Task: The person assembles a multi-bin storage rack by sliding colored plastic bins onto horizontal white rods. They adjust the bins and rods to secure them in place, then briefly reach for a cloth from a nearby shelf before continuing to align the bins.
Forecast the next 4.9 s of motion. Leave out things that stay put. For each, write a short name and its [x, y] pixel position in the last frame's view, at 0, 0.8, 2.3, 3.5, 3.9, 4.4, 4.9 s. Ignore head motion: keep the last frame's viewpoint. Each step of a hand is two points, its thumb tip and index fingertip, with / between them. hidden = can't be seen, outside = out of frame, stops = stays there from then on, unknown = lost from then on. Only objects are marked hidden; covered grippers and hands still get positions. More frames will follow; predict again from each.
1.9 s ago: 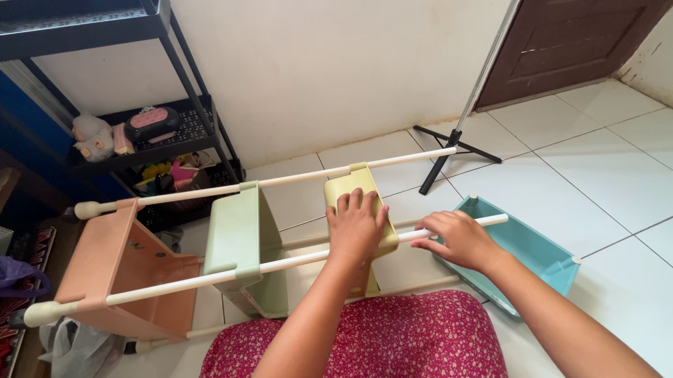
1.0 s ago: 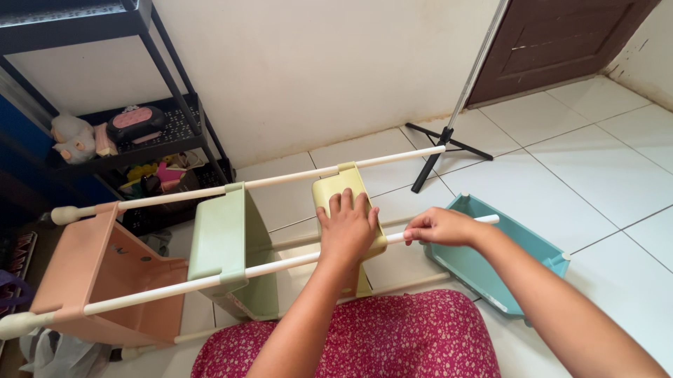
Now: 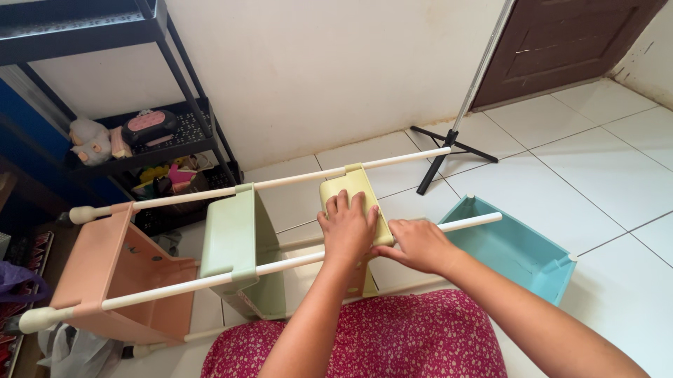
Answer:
left hand: [375, 210]/[360, 194] [356, 195]/[356, 195] [359, 199]/[356, 198] [333, 181]/[313, 182] [336, 187]/[317, 186] [341, 208]/[326, 205] [340, 227]/[325, 226]
right hand: [374, 254]/[398, 235] [349, 244]/[389, 226] [380, 219]/[386, 225] [390, 251]/[397, 255] [390, 253]/[396, 253] [389, 262]/[395, 255] [403, 235]/[419, 208]

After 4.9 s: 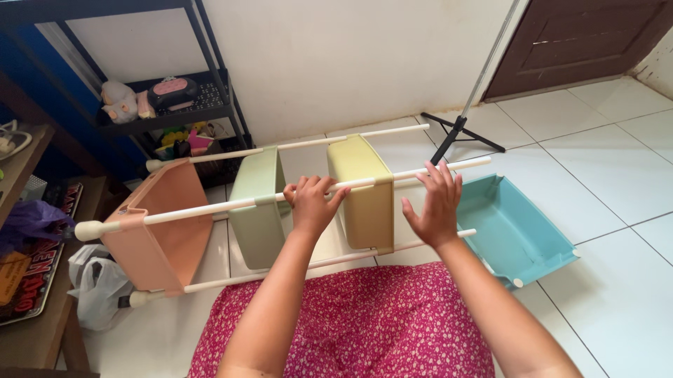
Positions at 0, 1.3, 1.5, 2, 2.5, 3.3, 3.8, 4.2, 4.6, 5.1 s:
white rod rack with peach, green and yellow bins: [271, 212] [285, 213] stops
left hand: [348, 190]/[334, 189] [354, 227]/[345, 221] [373, 214]/[357, 200] [375, 215]/[360, 195] [374, 215]/[365, 196] [370, 216]/[364, 196] stops
right hand: [405, 200]/[421, 176] [399, 240]/[411, 223] [398, 242]/[411, 223] [423, 234]/[429, 228] [424, 232]/[426, 234] [416, 226]/[418, 226] [404, 230]/[411, 225] [404, 228]/[412, 226] stops

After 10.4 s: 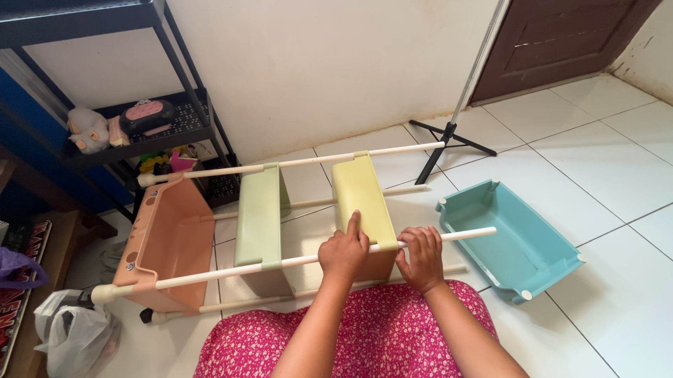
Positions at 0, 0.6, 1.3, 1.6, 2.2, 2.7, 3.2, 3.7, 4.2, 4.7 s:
right hand: [399, 250]/[402, 238] [399, 250]/[402, 238] [399, 251]/[402, 239] [399, 251]/[402, 239] [399, 250]/[402, 239] [410, 233]/[417, 238] [418, 248]/[418, 250] [402, 220]/[403, 216] [408, 181]/[407, 156] [402, 160]/[401, 154]

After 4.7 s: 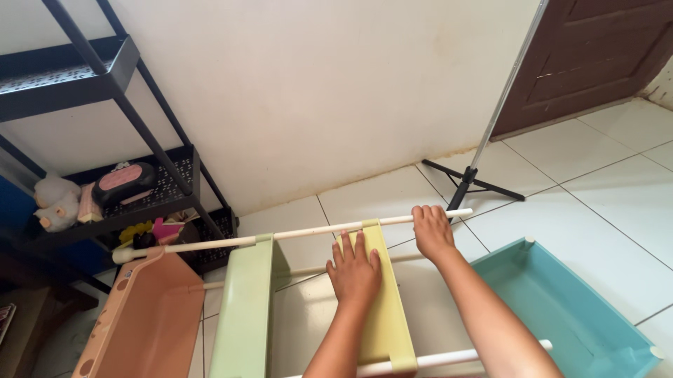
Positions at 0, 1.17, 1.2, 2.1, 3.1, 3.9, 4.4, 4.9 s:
white rod rack with peach, green and yellow bins: [263, 315] [266, 341] [266, 345] [261, 350] [259, 359] [257, 364] stops
light blue plastic bin: [563, 315] [563, 315] [563, 315] [557, 303] [499, 284] [497, 286] [489, 282] [548, 278]
left hand: [374, 252]/[358, 234] [385, 277]/[386, 265] [389, 281]/[390, 270] [429, 322]/[418, 311] [436, 332]/[424, 319] [458, 369]/[437, 343] [455, 371]/[434, 348] [455, 357]/[436, 326]
right hand: [418, 226]/[416, 218] [518, 269]/[531, 249] [535, 275]/[551, 257] [597, 354]/[578, 357] [560, 322]/[543, 328] [553, 313]/[558, 309] [500, 296]/[506, 288] [546, 302]/[583, 305]

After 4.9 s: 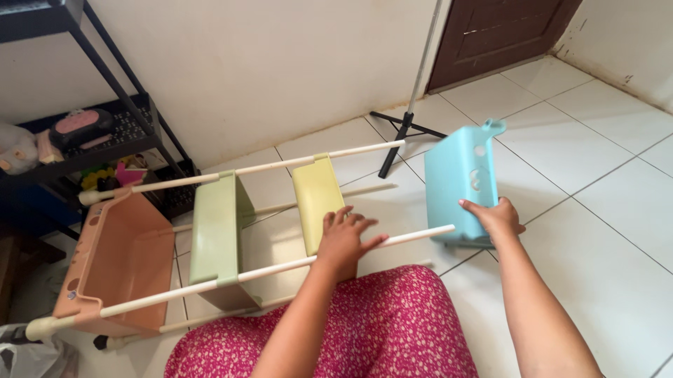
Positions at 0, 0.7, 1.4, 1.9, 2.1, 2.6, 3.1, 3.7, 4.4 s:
white rod rack with peach, green and yellow bins: [231, 244] [239, 240] [239, 240] [239, 240] [239, 240] [236, 238] [236, 239] [238, 236] [246, 227]
light blue plastic bin: [463, 187] [471, 165] [482, 183] [452, 196] [453, 197] [457, 201] [442, 200] [443, 194] [445, 195]
left hand: [386, 237]/[374, 222] [417, 133]/[395, 115] [438, 164]/[425, 144] [449, 202]/[443, 174] [452, 218]/[450, 187] [432, 241]/[424, 234] [432, 241]/[425, 233] [443, 237]/[449, 226] [448, 239]/[450, 230]
right hand: [460, 205]/[488, 206] [481, 234]/[505, 205] [522, 223]/[524, 188] [480, 215]/[511, 208] [486, 218]/[515, 216] [484, 238]/[488, 248] [456, 244]/[458, 235] [464, 226]/[466, 227] [475, 230]/[468, 228]

